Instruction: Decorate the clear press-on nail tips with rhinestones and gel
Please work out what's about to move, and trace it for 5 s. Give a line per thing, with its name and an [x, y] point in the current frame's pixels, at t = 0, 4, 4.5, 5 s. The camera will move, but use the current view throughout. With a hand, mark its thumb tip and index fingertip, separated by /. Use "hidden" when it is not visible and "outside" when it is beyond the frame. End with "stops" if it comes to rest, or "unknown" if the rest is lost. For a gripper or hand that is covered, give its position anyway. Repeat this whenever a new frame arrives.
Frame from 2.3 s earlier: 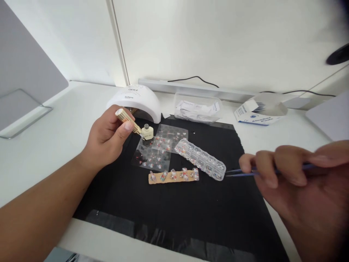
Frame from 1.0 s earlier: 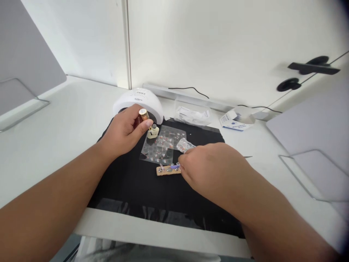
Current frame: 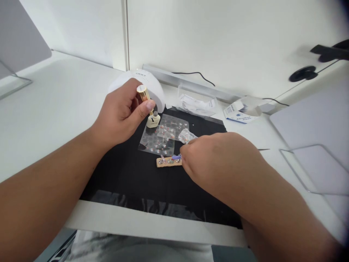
gold gel brush cap: [146, 98] [143, 95] [142, 94] [141, 93]
blue tweezers: [179, 157] [176, 158] [191, 150] [205, 142]
left hand: [154, 99]/[147, 106] [154, 97]/[143, 104] stops
right hand: [191, 151]/[198, 168] [182, 155]/[193, 172] unknown

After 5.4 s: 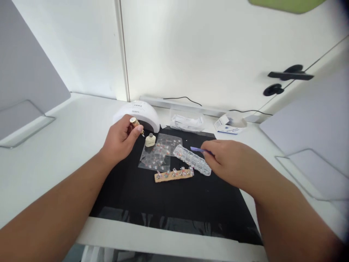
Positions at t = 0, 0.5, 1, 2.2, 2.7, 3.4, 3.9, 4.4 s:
gold gel brush cap: [136, 124] [136, 124] [138, 125] [123, 116] [150, 138] [157, 150] [166, 155] [163, 154]
cream gel bottle: [151, 140] [151, 140] [151, 140] [169, 128] [200, 151] [192, 155] [190, 160] [187, 161]
blue tweezers: [202, 151] [204, 149] [206, 149] [227, 151] stops
left hand: [141, 126]/[136, 130] [139, 124]/[138, 126] [141, 125]/[140, 124] [124, 116]/[126, 115] [149, 140]/[151, 135] [156, 154]/[159, 144] [165, 159]/[169, 152] [164, 157]/[167, 153]
right hand: [207, 151]/[209, 159] [204, 148]/[197, 148] [203, 147]/[197, 143] [169, 132]/[168, 130] [195, 158]/[193, 154] [188, 161]/[185, 157] [184, 164]/[180, 160] [181, 167]/[178, 162]

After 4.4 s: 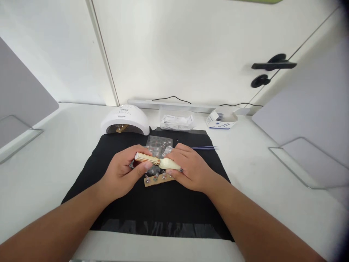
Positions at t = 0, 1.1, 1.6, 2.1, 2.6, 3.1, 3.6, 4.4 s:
gold gel brush cap: [147, 159] [151, 164] [146, 158] [146, 158] [145, 157] [144, 159] [142, 151] [129, 154]
cream gel bottle: [170, 164] [185, 150] [185, 151] [185, 151] [184, 151] [184, 151] [184, 151] [176, 162]
left hand: [148, 162]/[151, 157] [153, 163]/[153, 164] [149, 156]/[147, 161] [150, 155]/[147, 160] [149, 154]/[146, 159] [149, 155]/[146, 161] [145, 148]/[145, 152] [126, 155]/[135, 147]
right hand: [166, 170]/[165, 165] [181, 153]/[181, 152] [179, 154]/[181, 153] [180, 153]/[182, 153] [180, 154]/[182, 153] [180, 154]/[181, 153] [180, 154]/[182, 153] [172, 168]/[169, 160]

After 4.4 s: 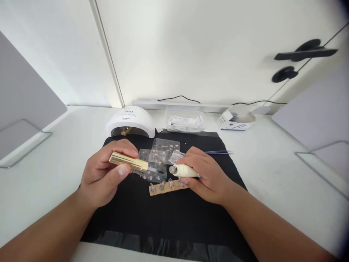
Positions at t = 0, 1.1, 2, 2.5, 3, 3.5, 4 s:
gold gel brush cap: [130, 162] [148, 170] [130, 140] [130, 140] stops
cream gel bottle: [184, 171] [182, 173] [170, 183] [169, 180] [164, 181] [165, 184] [175, 174]
left hand: [127, 164]/[137, 154] [150, 174]/[154, 166] [132, 139]/[134, 139] [132, 138]/[133, 140] [130, 137]/[131, 139] stops
right hand: [180, 177]/[176, 167] [177, 180]/[174, 171] [168, 189]/[169, 186] [167, 184]/[171, 184] [165, 184]/[171, 184] [163, 187]/[171, 186] [173, 178]/[174, 177]

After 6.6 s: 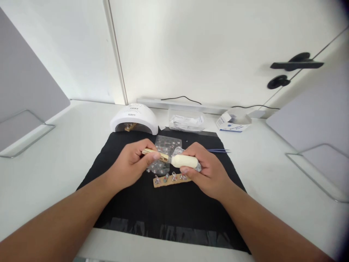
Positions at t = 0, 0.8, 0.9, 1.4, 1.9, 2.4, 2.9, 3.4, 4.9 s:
gold gel brush cap: [156, 155] [147, 160] [144, 156] [145, 156] [147, 157] [148, 160] [144, 155] [143, 150] [144, 151]
cream gel bottle: [185, 162] [199, 150] [200, 150] [198, 151] [198, 151] [198, 151] [199, 151] [198, 153] [187, 161]
left hand: [157, 149]/[151, 157] [153, 155]/[143, 159] [151, 152]/[141, 157] [152, 150]/[142, 157] [153, 152]/[142, 158] [153, 150]/[142, 157] [152, 152]/[141, 158] [147, 142]/[139, 150] [145, 151]/[142, 150]
right hand: [181, 164]/[182, 161] [193, 152]/[195, 149] [193, 152]/[195, 149] [192, 153]/[195, 150] [192, 154]/[194, 151] [192, 154]/[194, 151] [193, 154]/[195, 151] [193, 155]/[194, 152] [186, 166]/[184, 162]

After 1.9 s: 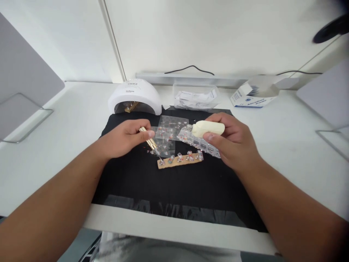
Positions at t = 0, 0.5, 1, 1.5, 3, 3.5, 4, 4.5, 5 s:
gold gel brush cap: [148, 138] [149, 142] [145, 137] [143, 131] [143, 131] [161, 138] [162, 140] stops
cream gel bottle: [208, 130] [208, 130] [210, 129] [209, 131] [194, 141] [189, 145] [190, 147] [191, 145] [189, 148]
left hand: [154, 133]/[143, 140] [155, 131]/[143, 139] [153, 133]/[141, 140] [147, 122]/[139, 131] [144, 131]/[140, 130] [164, 140]/[158, 137] [165, 145]/[164, 139] [163, 147]/[174, 131] [165, 140]/[157, 147]
right hand: [200, 133]/[203, 130] [201, 133]/[203, 129] [202, 133]/[204, 130] [201, 134]/[204, 131] [193, 147]/[190, 143] [186, 150]/[185, 145] [181, 150]/[181, 145] stops

